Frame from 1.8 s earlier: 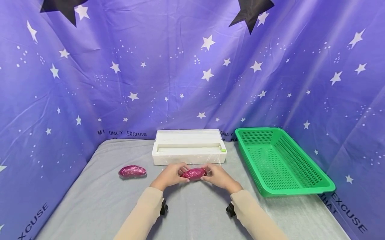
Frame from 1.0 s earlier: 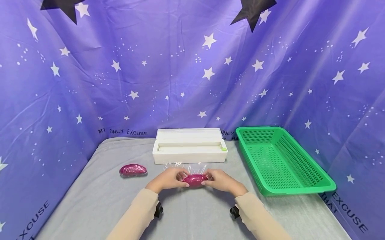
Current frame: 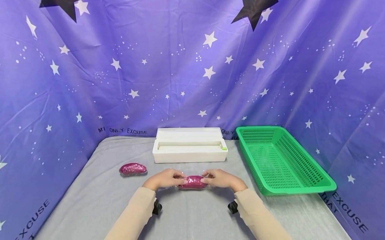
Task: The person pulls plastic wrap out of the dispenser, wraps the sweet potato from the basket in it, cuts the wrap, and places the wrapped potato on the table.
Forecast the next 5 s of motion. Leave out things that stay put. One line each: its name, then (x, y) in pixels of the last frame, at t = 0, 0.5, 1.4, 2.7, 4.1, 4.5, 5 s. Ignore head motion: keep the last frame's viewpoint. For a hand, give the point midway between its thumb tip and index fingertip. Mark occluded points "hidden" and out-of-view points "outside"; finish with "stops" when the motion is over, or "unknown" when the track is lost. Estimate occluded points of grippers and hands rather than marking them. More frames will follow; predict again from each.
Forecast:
left hand: (189, 181) (192, 182) (191, 178) (191, 169) (191, 175) (192, 178) (193, 180)
right hand: (204, 182) (204, 179) (203, 173) (199, 172) (198, 171) (198, 175) (198, 181)

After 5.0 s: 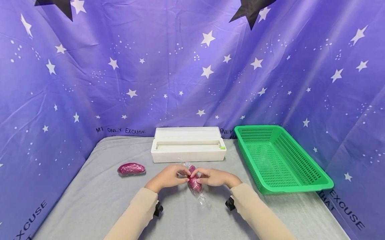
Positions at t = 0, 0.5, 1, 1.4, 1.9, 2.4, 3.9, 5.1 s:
left hand: (192, 179) (190, 184) (196, 196) (198, 191) (197, 186) (196, 190) (196, 184) (192, 175)
right hand: (196, 180) (196, 182) (197, 182) (198, 184) (197, 190) (198, 183) (199, 176) (197, 176)

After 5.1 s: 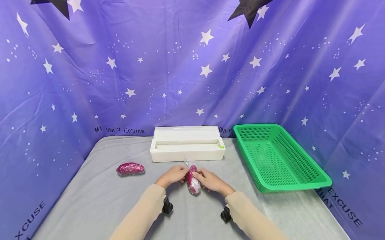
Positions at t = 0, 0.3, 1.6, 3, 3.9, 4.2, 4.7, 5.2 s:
left hand: (191, 174) (192, 170) (195, 168) (197, 181) (197, 180) (197, 181) (193, 181) (188, 181)
right hand: (196, 175) (196, 175) (197, 168) (198, 183) (203, 172) (202, 173) (205, 178) (204, 184)

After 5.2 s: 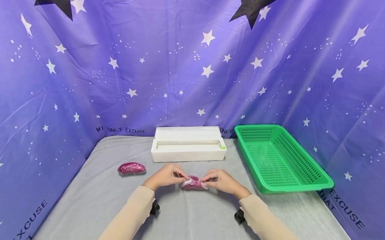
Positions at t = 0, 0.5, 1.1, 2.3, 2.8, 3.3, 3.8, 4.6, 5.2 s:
purple sweet potato in plastic wrap: (194, 183) (194, 180) (194, 176) (191, 174) (191, 176) (187, 175) (177, 174) (155, 174) (135, 175)
left hand: (189, 181) (190, 183) (190, 176) (187, 172) (189, 176) (186, 174) (175, 173) (148, 173) (126, 175)
right hand: (205, 184) (204, 179) (205, 173) (199, 178) (200, 178) (196, 181) (188, 175) (169, 172) (151, 175)

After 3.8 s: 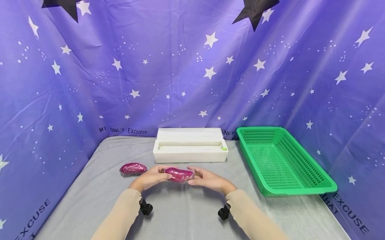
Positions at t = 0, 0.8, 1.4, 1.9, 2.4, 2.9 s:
purple sweet potato in plastic wrap: (179, 175) (157, 175) (137, 176) (127, 179) stops
left hand: (177, 174) (150, 173) (128, 175) (117, 177) stops
right hand: (190, 176) (170, 173) (152, 175) (142, 179) (141, 182) (143, 183)

